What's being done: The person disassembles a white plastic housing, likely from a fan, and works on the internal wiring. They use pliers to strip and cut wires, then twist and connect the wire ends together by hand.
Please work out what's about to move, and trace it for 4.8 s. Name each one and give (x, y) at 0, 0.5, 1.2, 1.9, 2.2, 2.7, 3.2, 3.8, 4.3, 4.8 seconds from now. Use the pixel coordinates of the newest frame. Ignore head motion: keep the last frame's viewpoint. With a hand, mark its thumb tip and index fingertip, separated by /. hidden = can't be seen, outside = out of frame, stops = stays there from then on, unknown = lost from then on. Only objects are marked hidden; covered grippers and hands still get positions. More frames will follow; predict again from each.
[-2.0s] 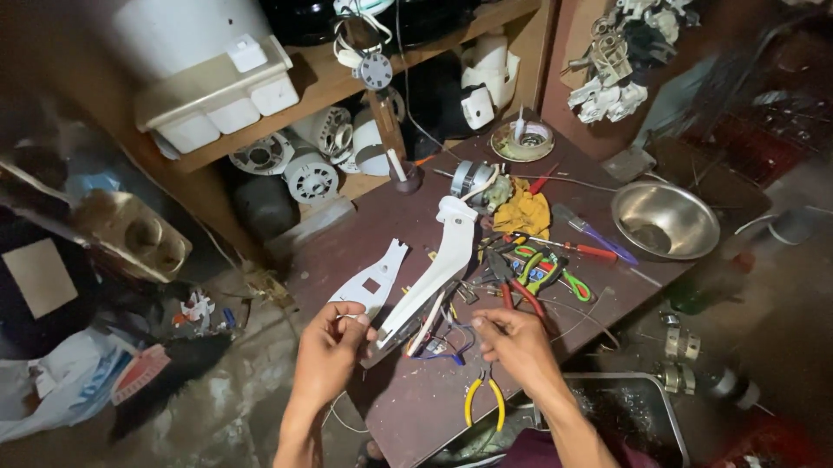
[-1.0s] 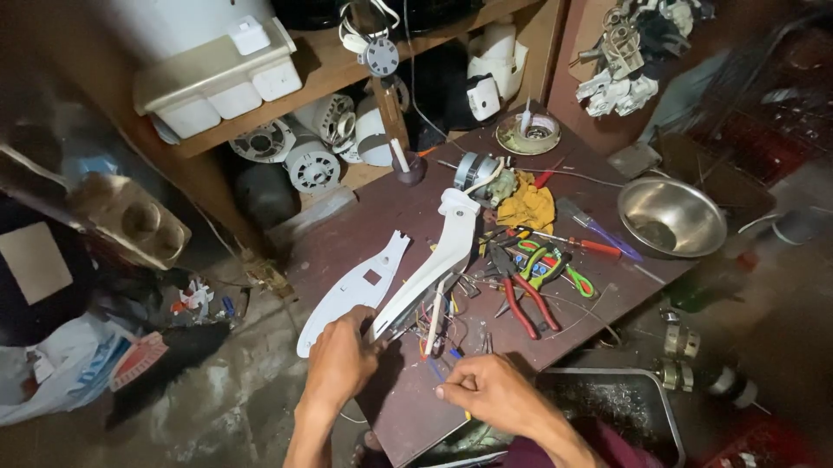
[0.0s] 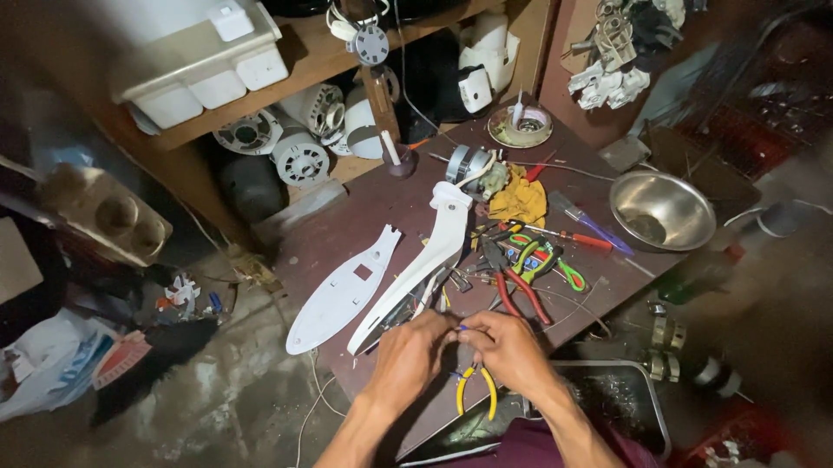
thin wire with blue sleeve: (461, 328) (465, 324) (481, 324) (438, 316) (441, 310) (436, 303) hidden hidden (457, 334) (459, 334)
left hand: (452, 332)/(456, 338) (446, 331)/(452, 335) (448, 324)/(456, 324) (436, 314)/(436, 306) (443, 321)/(437, 298) (433, 312)/(418, 290) (442, 324)/(441, 323) (453, 341)/(452, 329) (441, 333)/(444, 331) (444, 337)/(442, 328)
right hand: (462, 340)/(456, 335) (466, 334)/(460, 327) (476, 335)/(465, 319) (442, 323)/(439, 314) (452, 318)/(451, 308) (448, 314)/(446, 318) (479, 303)/(471, 343) (462, 345)/(462, 353) (478, 336)/(481, 348) (452, 339)/(451, 357)

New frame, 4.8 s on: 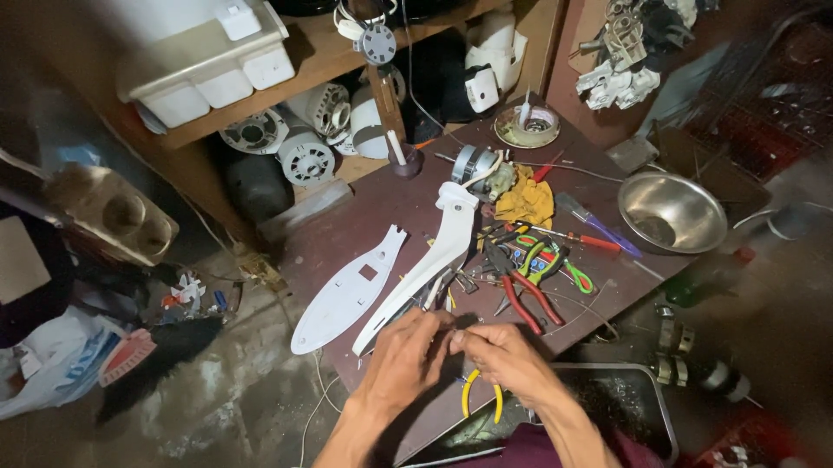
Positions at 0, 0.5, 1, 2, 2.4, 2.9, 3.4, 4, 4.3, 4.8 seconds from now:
thin wire with blue sleeve: (464, 334) (466, 334) (465, 327) (460, 316) (467, 325) (620, 334) hidden hidden hidden hidden
long beige power cord: (588, 308) (588, 308) (588, 308) (588, 308) (588, 308) (588, 308) (588, 308) (588, 308) (588, 308) (523, 263)
left hand: (450, 337)/(448, 329) (450, 336)/(453, 331) (444, 324)/(439, 297) (428, 319)/(423, 312) (378, 296)/(374, 288) (401, 315)/(385, 296) (405, 312)/(385, 299) (396, 308)/(388, 321) stops
right hand: (457, 339)/(456, 358) (457, 352)/(459, 341) (443, 337)/(441, 303) (478, 308)/(472, 324) (500, 329)/(484, 320) (658, 352)/(628, 342) outside (533, 313)/(526, 298) (464, 279)/(462, 286) (503, 250)/(499, 259)

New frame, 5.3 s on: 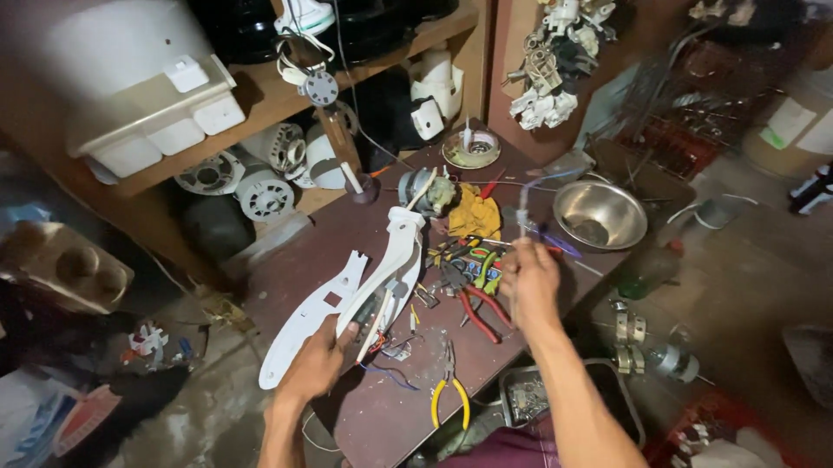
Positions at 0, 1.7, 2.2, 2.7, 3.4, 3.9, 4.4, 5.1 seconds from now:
white plastic fan housing with wiring: (385, 281) (375, 323) (375, 323) (375, 323) (383, 302) (385, 290) (388, 298) (386, 302)
long beige power cord: (525, 234) (441, 439) outside hidden hidden hidden hidden hidden
left hand: (354, 324)/(345, 342) outside unknown
right hand: (523, 244)/(512, 245) (749, 379)/(738, 376) outside (438, 458)/(427, 440) (362, 400)/(364, 358) (412, 368)/(412, 360) (417, 374)/(409, 359) (435, 362)/(418, 351)

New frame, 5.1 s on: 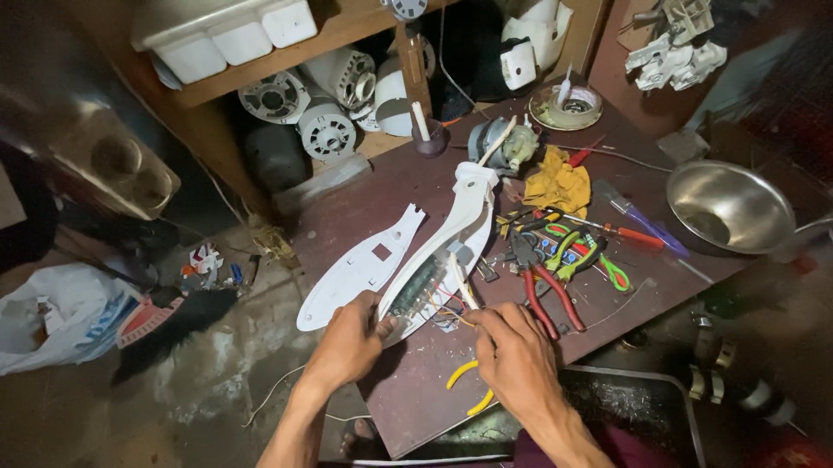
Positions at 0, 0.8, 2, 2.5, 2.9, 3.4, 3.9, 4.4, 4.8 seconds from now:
right hand: (485, 334)/(468, 318) (472, 345)/(457, 321) (429, 321)/(431, 307) (422, 315)/(426, 303) (414, 318)/(424, 307) (409, 318)/(416, 310) (414, 315)/(419, 319) (411, 315)/(420, 314) (418, 321)/(423, 321)

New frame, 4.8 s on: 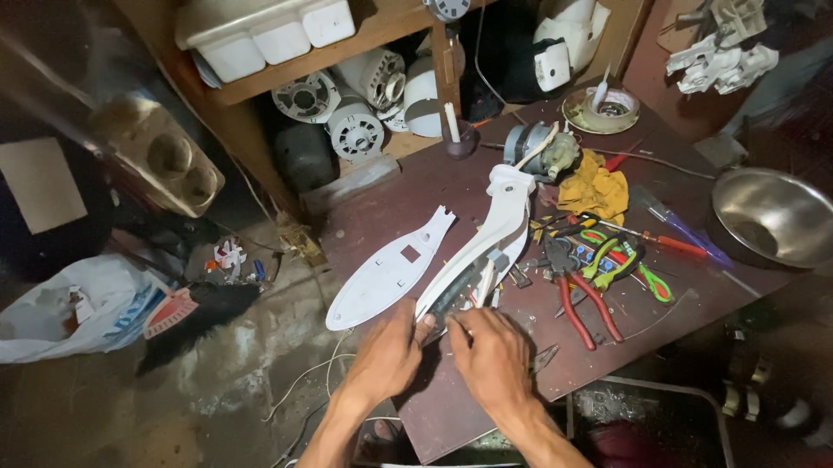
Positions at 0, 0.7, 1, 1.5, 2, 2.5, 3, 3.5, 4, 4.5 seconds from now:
white plastic fan housing with wiring: (479, 256) (479, 257) (480, 258) (479, 259) (479, 255) (480, 257) (486, 257) (464, 245) (475, 250) (469, 256)
left hand: (431, 319)/(417, 332) (432, 320)/(422, 330) (432, 321)/(417, 331) (433, 322)/(422, 331) (434, 323)/(425, 335) (433, 322)/(421, 336) (446, 309)/(425, 327) (426, 289)/(410, 296) (436, 297)/(420, 313) (491, 355)/(485, 323)
right hand: (449, 325)/(454, 325) (449, 324)/(449, 330) (453, 325)/(459, 340) (449, 329)/(457, 343) (457, 328)/(457, 338) (450, 333)/(452, 328) (456, 323)/(473, 353) (439, 386)/(443, 397) (474, 353)/(472, 341) (492, 352)/(483, 332)

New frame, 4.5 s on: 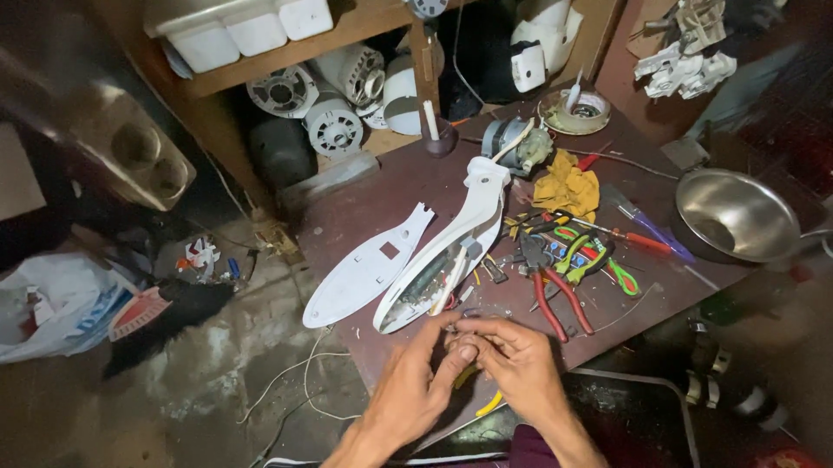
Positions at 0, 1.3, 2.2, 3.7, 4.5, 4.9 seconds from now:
white plastic fan housing with wiring: (445, 254) (445, 254) (445, 254) (445, 250) (449, 247) (425, 228)
left hand: (467, 350)/(461, 319) (465, 352)/(464, 359) (453, 347)/(456, 360) (404, 314)/(401, 312) (398, 299)/(391, 298) (360, 259)/(349, 253)
right hand: (468, 347)/(460, 328) (479, 350)/(471, 343) (500, 323)/(491, 301) (474, 373)/(474, 360) (554, 311)/(547, 307) (547, 310)/(548, 297)

